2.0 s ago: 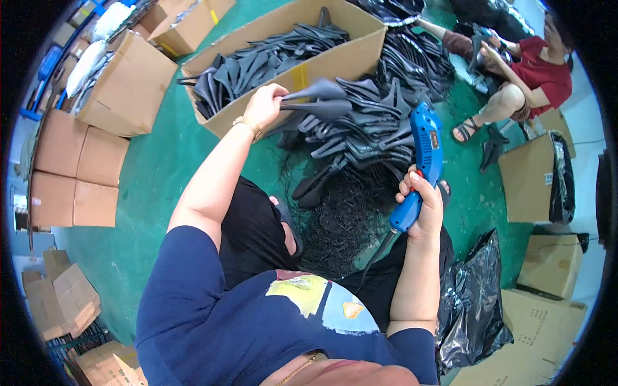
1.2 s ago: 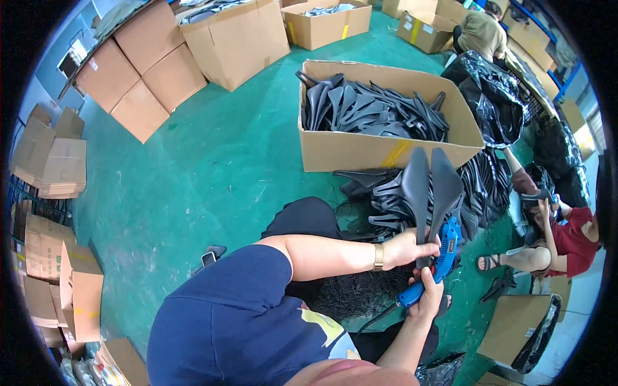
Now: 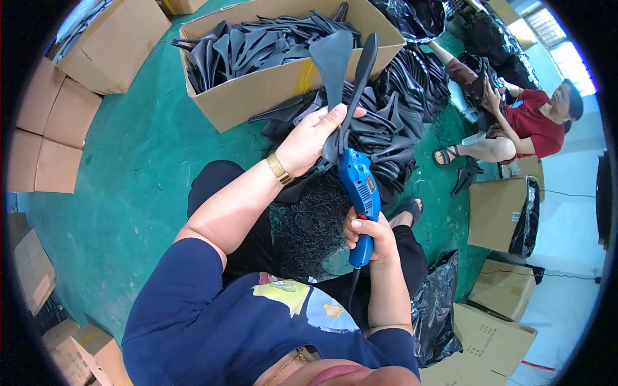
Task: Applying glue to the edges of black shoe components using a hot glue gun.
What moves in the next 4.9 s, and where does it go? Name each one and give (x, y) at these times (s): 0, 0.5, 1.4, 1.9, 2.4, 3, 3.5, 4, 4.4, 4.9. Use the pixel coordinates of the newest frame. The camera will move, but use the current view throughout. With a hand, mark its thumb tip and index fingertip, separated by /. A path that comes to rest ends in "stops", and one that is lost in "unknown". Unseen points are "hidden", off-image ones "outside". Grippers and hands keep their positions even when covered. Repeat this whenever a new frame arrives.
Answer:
blue corded electric trimming tool: (363, 198) (391, 178) (355, 203) (366, 193) (377, 189) (419, 175) (417, 174) (384, 189) (373, 189) (375, 194)
black forked shoe component: (345, 92) (358, 110) (322, 131) (328, 156) (332, 166) (352, 177) (350, 158) (325, 121) (330, 124) (332, 91)
left hand: (344, 105)/(362, 112) (360, 138)/(367, 148) (322, 105)/(335, 111) (333, 126)/(341, 144) (338, 144)/(344, 162) (352, 180)/(356, 161) (367, 198)/(374, 179) (342, 116)/(351, 127) (346, 122)/(355, 132) (339, 110)/(342, 103)
right hand: (356, 223)/(353, 219) (379, 194)/(372, 193) (350, 227)/(349, 225) (359, 217)/(357, 213) (370, 212)/(367, 212) (403, 192)/(400, 182) (396, 188)/(402, 179) (376, 213)/(373, 212) (363, 214)/(365, 216) (368, 217)/(368, 219)

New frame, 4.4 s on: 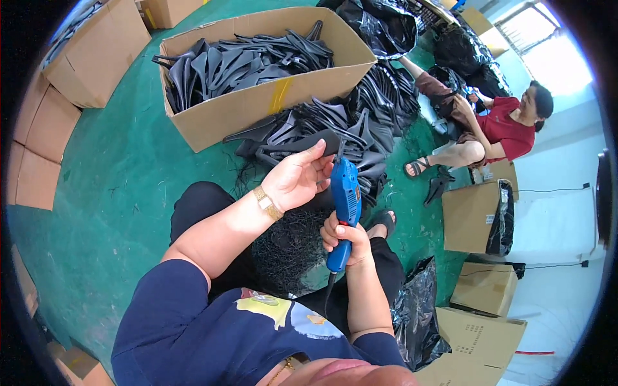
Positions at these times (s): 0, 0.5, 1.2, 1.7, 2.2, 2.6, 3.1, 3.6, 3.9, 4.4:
blue corded electric trimming tool: (347, 205) (349, 209) (358, 199) (368, 187) (344, 211) (345, 210) (341, 214) (339, 215) (342, 211) (350, 200)
black forked shoe component: (304, 144) (306, 112) (326, 132) (336, 172) (302, 138) (308, 140) (310, 142) (312, 144) (316, 159) (323, 177)
left hand: (319, 142)/(328, 151) (313, 130)/(316, 123) (327, 161)/(335, 142) (341, 176)/(347, 172) (302, 125)/(308, 110) (305, 125)/(316, 112) unknown
right hand: (339, 228)/(340, 230) (344, 231)/(344, 233) (351, 221)/(349, 223) (356, 205)/(354, 197) (337, 233)/(335, 229) (338, 233)/(334, 229) (335, 239)/(332, 234) (334, 240)/(331, 237) (336, 235)/(333, 232) (340, 221)/(337, 219)

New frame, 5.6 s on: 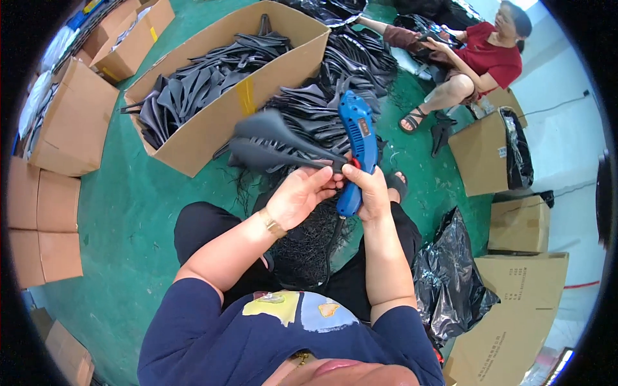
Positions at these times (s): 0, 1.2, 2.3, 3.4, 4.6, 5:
blue corded electric trimming tool: (362, 145) (325, 180) (328, 189) (417, 154) (456, 188) (424, 164)
black forked shoe component: (278, 148) (234, 150) (266, 100) (248, 124) (130, 176) (132, 170)
left hand: (325, 171)/(334, 168) (265, 122)/(278, 128) (268, 127)/(279, 102) (266, 145)/(267, 125) (165, 177)/(152, 165) (165, 177)/(152, 165)
right hand: (347, 166)/(347, 157) (320, 206)/(323, 205) (330, 217)/(326, 213) (409, 163)/(401, 156) (445, 196)/(442, 179) (420, 174)/(413, 162)

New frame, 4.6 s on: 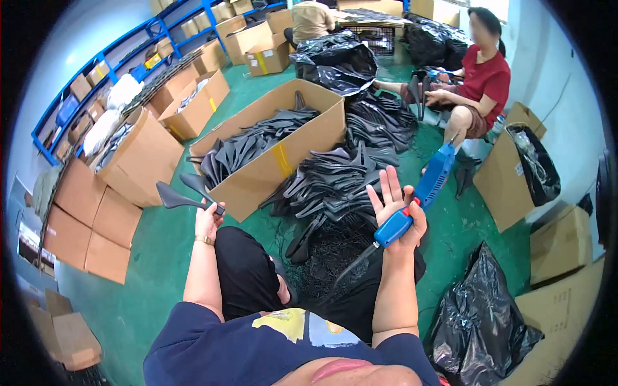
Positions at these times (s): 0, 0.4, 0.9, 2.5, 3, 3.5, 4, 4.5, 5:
blue corded electric trimming tool: (423, 193) (400, 184) (399, 184) (379, 187) (378, 190) (375, 188) (375, 189) (374, 190) (366, 189)
right hand: (413, 201)/(408, 188) (397, 192)/(390, 184) (395, 191)/(387, 183) (370, 192)/(365, 188) (369, 193)/(365, 190) (366, 193)/(362, 189) (366, 193)/(362, 189) (364, 193)/(360, 190) (358, 193)/(354, 190)

